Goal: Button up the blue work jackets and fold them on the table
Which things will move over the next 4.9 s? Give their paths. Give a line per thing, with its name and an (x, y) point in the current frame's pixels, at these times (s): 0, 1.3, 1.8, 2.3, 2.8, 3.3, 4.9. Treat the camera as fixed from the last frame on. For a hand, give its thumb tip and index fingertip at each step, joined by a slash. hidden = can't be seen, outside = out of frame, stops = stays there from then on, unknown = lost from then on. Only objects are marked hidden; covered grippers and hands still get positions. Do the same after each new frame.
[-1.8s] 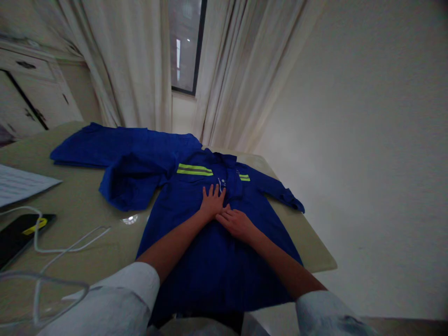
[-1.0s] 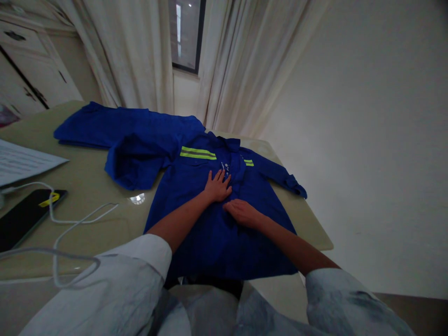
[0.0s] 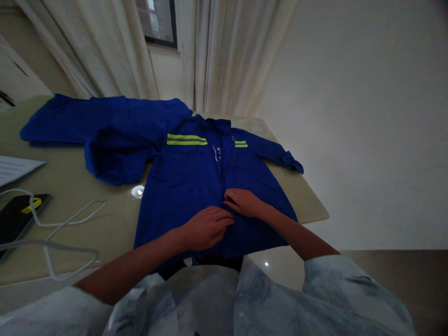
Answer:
blue work jacket with short reflective stripes: (219, 189) (218, 188) (218, 186) (213, 183) (211, 180) (204, 171) (215, 186)
left hand: (224, 228)/(234, 223) (230, 245)/(240, 220) (231, 256)/(244, 233) (182, 158)/(184, 153) (215, 134)/(205, 135) (206, 122)/(201, 118) (96, 144)/(99, 152)
right hand: (224, 203)/(225, 202) (215, 192)/(223, 194) (224, 168)/(228, 173) (227, 135)/(233, 128) (220, 141)/(216, 135) (216, 141)/(215, 141) (193, 155)/(195, 137)

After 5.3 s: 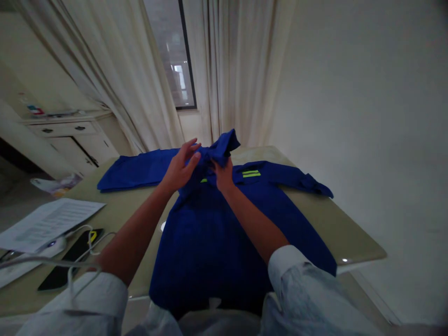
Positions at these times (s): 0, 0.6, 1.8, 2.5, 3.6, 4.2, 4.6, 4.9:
left hand: (199, 155)/(198, 142) (187, 196)/(185, 186) (188, 194)/(187, 189) (177, 162)/(172, 161) (244, 178)/(245, 169) (243, 180)/(242, 174) (244, 175)/(241, 162) (244, 183)/(247, 174)
right hand: (210, 156)/(220, 148) (260, 164)/(269, 161) (263, 167)/(265, 167) (262, 167)/(268, 158) (308, 187)/(314, 184) (301, 186)/(306, 184) (301, 185)/(312, 181) (305, 183)/(308, 184)

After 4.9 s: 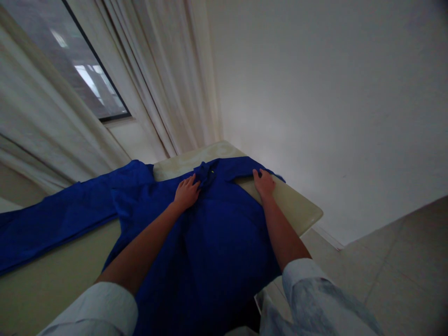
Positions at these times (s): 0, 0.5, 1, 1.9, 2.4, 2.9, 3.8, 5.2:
blue work jacket with short reflective stripes: (203, 229) (205, 228) (186, 243) (177, 253) (170, 244) (154, 242) (148, 273) (161, 228)
left hand: (199, 189)/(200, 178) (209, 180)/(210, 177) (151, 207)/(143, 197) (127, 211)/(132, 216) (137, 198)/(130, 199) (121, 197)/(100, 185) outside (115, 214)/(105, 217)
right hand: (254, 170)/(258, 169) (265, 167)/(265, 167) (259, 166)/(264, 161) (185, 213)/(182, 206) (209, 176)/(218, 169) (201, 172)/(208, 161) (280, 266)/(271, 238) (221, 177)/(227, 168)

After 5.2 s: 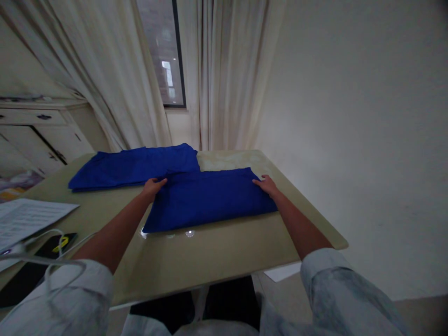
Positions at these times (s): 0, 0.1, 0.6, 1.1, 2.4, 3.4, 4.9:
blue work jacket with short reflective stripes: (210, 198) (210, 199) (211, 202) (248, 200) (264, 171) (270, 168) (270, 168)
blue work jacket with long reflective stripe: (137, 166) (137, 166) (137, 166) (137, 166) (137, 166) (137, 166) (194, 206)
left hand: (168, 179)/(160, 178) (172, 179)/(165, 180) (180, 183)/(176, 183) (197, 206)/(190, 216) stops
right hand: (254, 180)/(260, 174) (253, 180)/(260, 174) (248, 212)/(239, 211) (230, 223)/(239, 203) (247, 171)/(260, 165) (201, 174)/(210, 168) (244, 191)/(245, 188)

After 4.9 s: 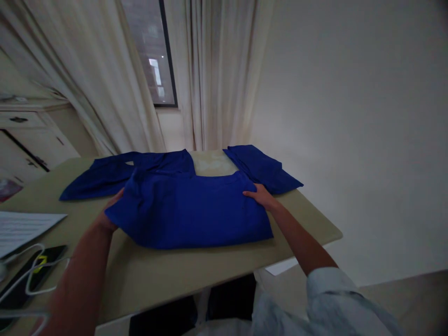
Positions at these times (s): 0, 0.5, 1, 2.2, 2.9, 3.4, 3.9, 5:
blue work jacket with long reflective stripe: (193, 208) (213, 184) (226, 202) (216, 230) (220, 223) (222, 226) (219, 225) (229, 221)
right hand: (242, 191)/(243, 188) (259, 169)/(257, 167) unknown

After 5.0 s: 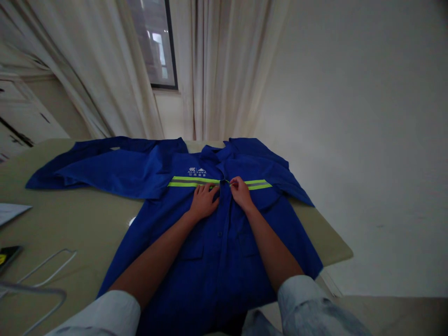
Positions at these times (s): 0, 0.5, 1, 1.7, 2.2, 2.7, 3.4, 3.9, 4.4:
left hand: (218, 198)/(220, 187) (217, 198)/(221, 183) (220, 208)/(222, 191) (216, 200)/(220, 197) (220, 201)/(218, 199) (219, 201)/(218, 201) (220, 201)/(221, 201) (219, 201)/(219, 202) (219, 200)/(218, 204)
right hand: (232, 187)/(229, 183) (219, 192)/(221, 187) (226, 193)/(223, 188) (220, 195)/(223, 191) (221, 198)/(221, 200) (222, 199)/(223, 200) (223, 201)/(223, 201) (222, 201)/(221, 202) (220, 203)/(219, 204)

